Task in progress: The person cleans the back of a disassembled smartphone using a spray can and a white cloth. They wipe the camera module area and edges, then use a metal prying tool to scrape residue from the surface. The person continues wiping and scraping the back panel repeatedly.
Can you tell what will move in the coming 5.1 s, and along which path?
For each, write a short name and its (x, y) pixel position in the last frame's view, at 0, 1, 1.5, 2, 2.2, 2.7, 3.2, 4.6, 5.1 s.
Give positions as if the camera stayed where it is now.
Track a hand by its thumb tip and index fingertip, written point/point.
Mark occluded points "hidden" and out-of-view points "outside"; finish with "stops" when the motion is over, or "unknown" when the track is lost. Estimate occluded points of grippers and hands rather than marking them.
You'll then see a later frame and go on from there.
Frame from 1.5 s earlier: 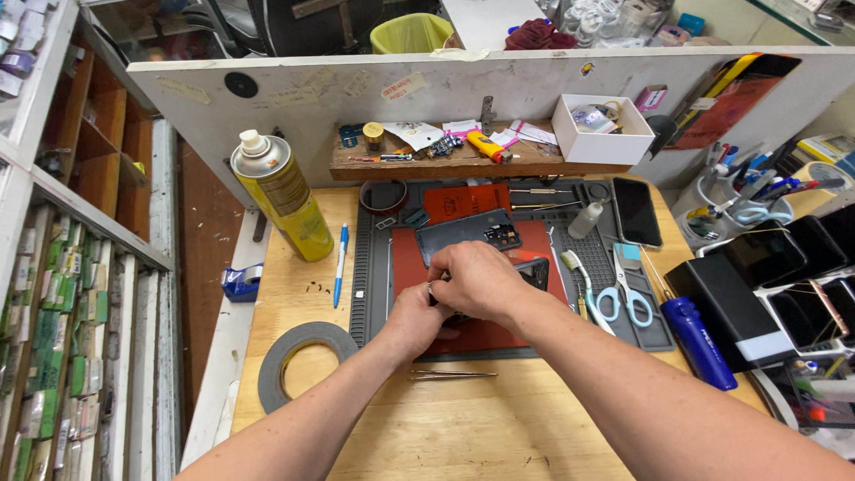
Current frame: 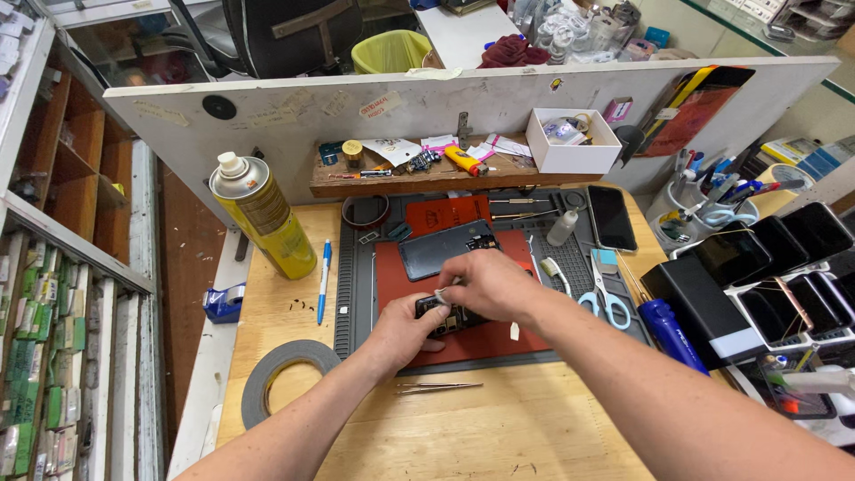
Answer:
opened black smartphone body: (461, 314) (475, 303) (477, 303) (456, 297) (457, 298) (479, 295) (486, 292) (481, 298) (481, 297)
small white cloth: (442, 294) (556, 256) (548, 262) (564, 257) (567, 241) (552, 265) stops
flat metal prying tool: (514, 329) (514, 329) (514, 329) (514, 329) (514, 329) (514, 329) (548, 273) (539, 253) (534, 257)
left hand: (447, 307)/(452, 314) (448, 306)/(453, 315) (447, 307)/(450, 313) (429, 300)/(434, 295) (426, 309)/(433, 300) (476, 303)/(459, 287) (484, 289)/(480, 283) (476, 295)/(477, 282) (476, 297)/(475, 288)
right hand: (447, 296)/(446, 289) (561, 261)/(560, 248) (543, 258)/(541, 251) (564, 255)/(572, 257) (580, 256)/(582, 248) (539, 281)/(556, 284) (530, 305)/(533, 292) (518, 251)/(526, 249) (523, 252)/(530, 249)

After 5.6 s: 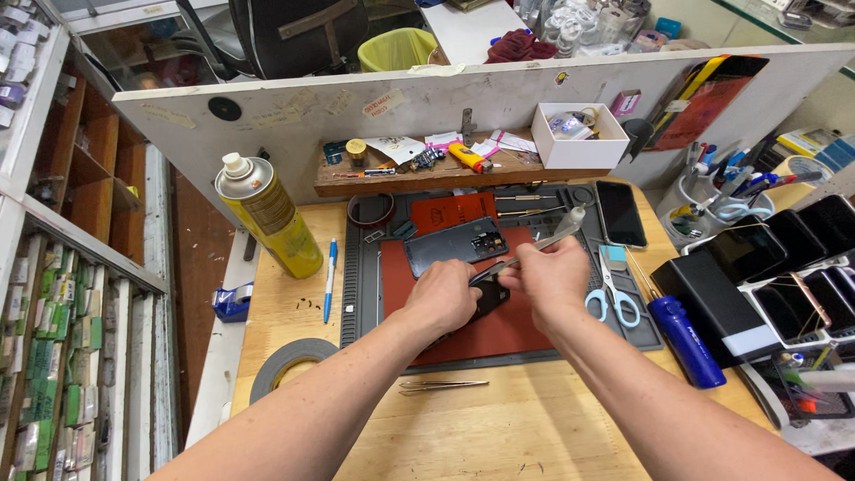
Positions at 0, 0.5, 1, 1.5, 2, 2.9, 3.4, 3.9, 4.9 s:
opened black smartphone body: (486, 294) (489, 289) (488, 288) (492, 301) (493, 289) (495, 290) (487, 291) (485, 292) (466, 300)
small white cloth: (563, 263) (563, 263) (535, 250) (495, 284) (507, 273) (508, 272) (496, 285) (494, 284) (541, 247)
flat metal prying tool: (524, 254) (538, 303) (558, 317) stops
right hand: (522, 248)/(530, 246) (540, 301)/(546, 299) (534, 246)/(536, 237) (491, 269)/(492, 262) (500, 268)/(506, 266) (500, 265)/(508, 265) (492, 271)/(499, 266) (490, 270)/(495, 266) (541, 244)/(541, 249)

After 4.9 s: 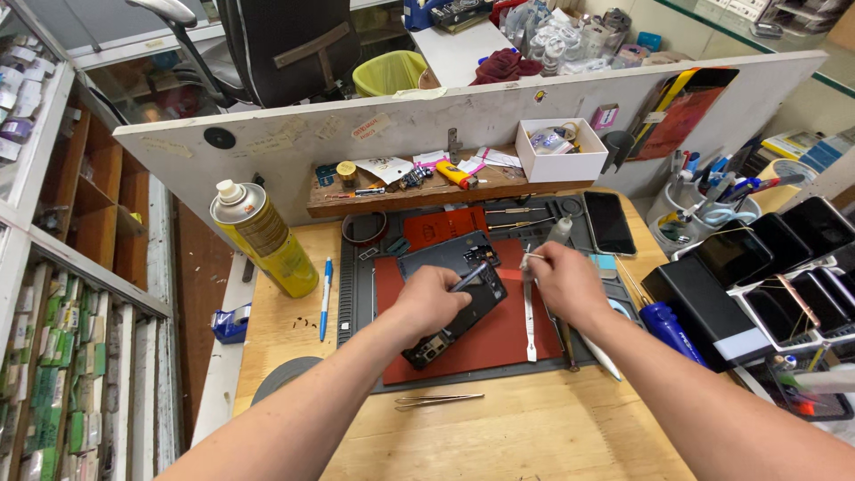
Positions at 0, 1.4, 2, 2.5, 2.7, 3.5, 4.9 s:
opened black smartphone body: (457, 317) (475, 347) (478, 351) stops
small white cloth: (529, 262) (555, 280) stops
flat metal prying tool: (529, 319) (526, 289) (466, 262) (452, 266) (453, 267) (456, 269) (448, 269)
left hand: (466, 301)/(465, 299) (445, 299)/(459, 300) (449, 305)/(459, 306) (451, 309)/(459, 308) (459, 318)/(461, 311) stops
right hand: (529, 259)/(530, 263) (537, 318)/(538, 307) (488, 263)/(494, 261) (485, 267)/(490, 264) (483, 267)/(490, 265) (481, 269)/(485, 270) (469, 274)/(471, 275)

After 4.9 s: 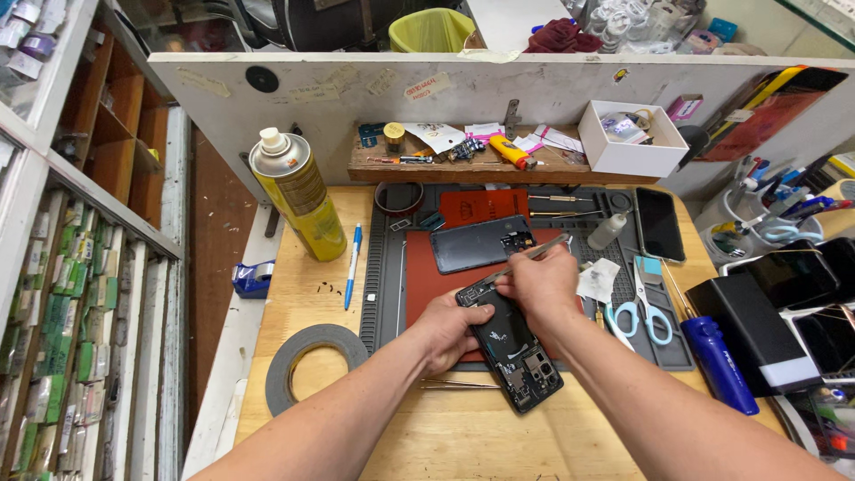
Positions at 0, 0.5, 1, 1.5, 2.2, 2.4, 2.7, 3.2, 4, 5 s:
small white cloth: (597, 279) (597, 279) (597, 279) (596, 278) (594, 276) (525, 256) (460, 285) (469, 278) stops
flat metal prying tool: (528, 258) (513, 263) (502, 267) (572, 240) (575, 276) stops
right hand: (506, 259)/(509, 260) (499, 265)/(500, 265) (499, 264)/(501, 263) (551, 243)/(559, 242) (596, 272)/(598, 264) (539, 262)/(543, 252) (476, 284)/(474, 276) (481, 281)/(479, 273) (473, 272)/(472, 266) (481, 273)/(482, 269)

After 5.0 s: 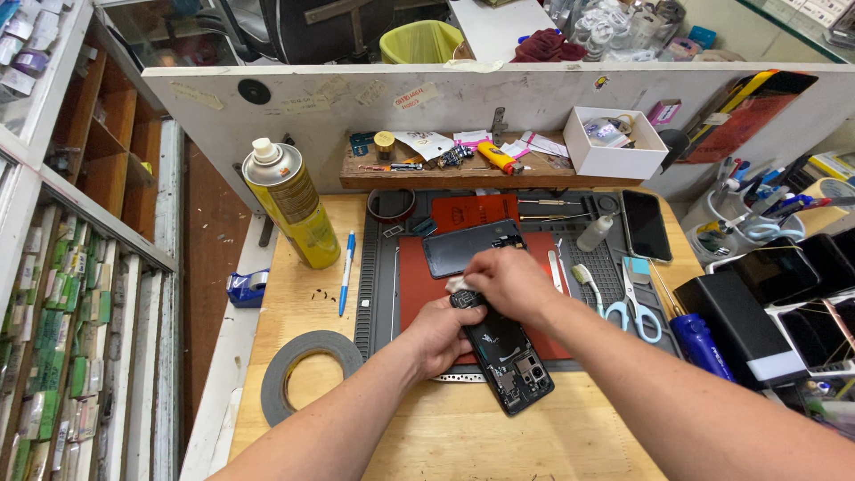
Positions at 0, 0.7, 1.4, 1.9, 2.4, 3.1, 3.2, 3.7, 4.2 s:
opened black smartphone body: (502, 349) (502, 351) (494, 314) (487, 325) (492, 299) (497, 304) (498, 302) (494, 303) (488, 306)
small white cloth: (458, 285) (487, 283) (577, 271) hidden hidden (620, 299) stops
flat metal prying tool: (554, 271) (554, 271) (554, 271) (574, 289) (594, 257) (562, 252) (558, 254) (547, 258) (520, 261)
left hand: (484, 307)/(487, 302) (484, 310)/(484, 305) (454, 284)/(465, 281) (460, 314)/(464, 307) (473, 304)/(477, 290) (478, 309)/(483, 301) stops
right hand: (473, 277)/(474, 274) (495, 278)/(496, 273) (565, 291)/(575, 286) (563, 302)/(570, 283) (569, 257)/(571, 252) (542, 250)/(541, 254) (539, 254)/(537, 259) (525, 259)/(523, 263) (507, 260)/(506, 266)

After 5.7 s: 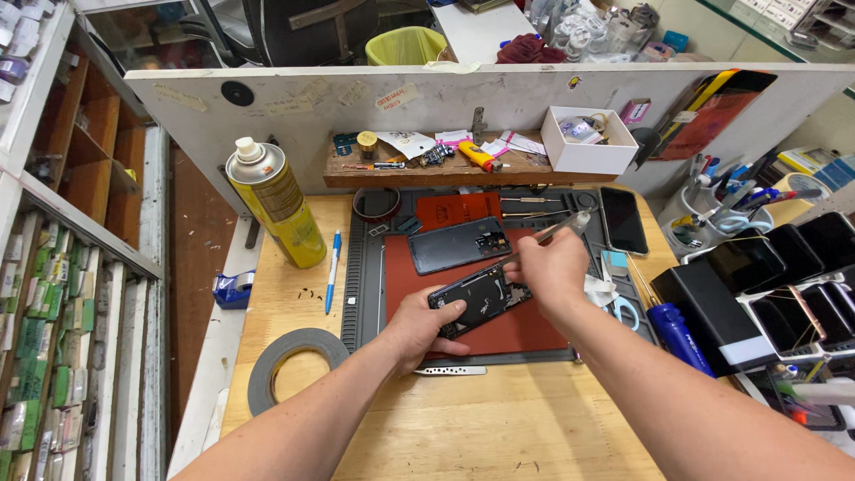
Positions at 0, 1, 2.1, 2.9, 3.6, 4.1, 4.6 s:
small white cloth: (600, 290) hidden (589, 277) (534, 265) (527, 238) (437, 298) (436, 299)
flat metal prying tool: (541, 237) (566, 231) (557, 308) (557, 308) (557, 308) (557, 308) hidden
right hand: (524, 240)/(530, 241) (546, 231)/(546, 234) (597, 275)/(597, 267) (520, 262)/(518, 261) (524, 237)/(529, 230) (439, 292)/(436, 283) (443, 290)/(444, 281)

